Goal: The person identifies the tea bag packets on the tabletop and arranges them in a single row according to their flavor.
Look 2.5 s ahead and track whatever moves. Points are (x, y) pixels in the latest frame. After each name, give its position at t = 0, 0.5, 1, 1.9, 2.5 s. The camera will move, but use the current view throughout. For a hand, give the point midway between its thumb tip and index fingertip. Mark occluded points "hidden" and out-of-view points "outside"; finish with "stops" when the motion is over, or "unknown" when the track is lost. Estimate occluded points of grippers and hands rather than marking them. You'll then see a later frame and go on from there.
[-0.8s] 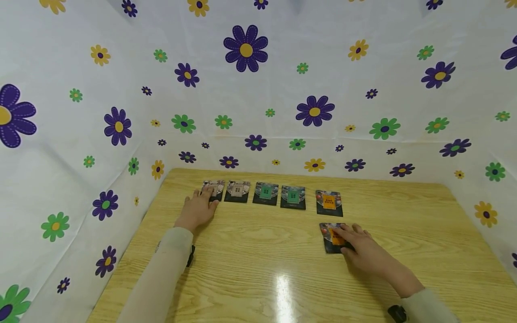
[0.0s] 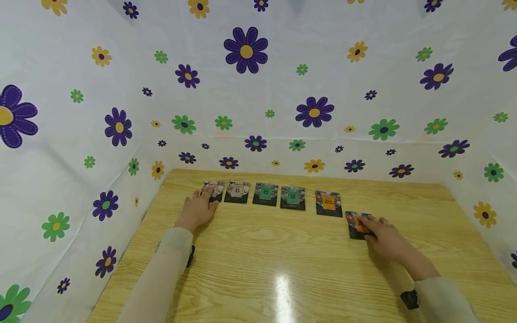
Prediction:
orange-labeled tea bag packet: (360, 225) (358, 217) (355, 210) (354, 207) hidden
right hand: (360, 224) (359, 216) (355, 210) (353, 202) (329, 173)

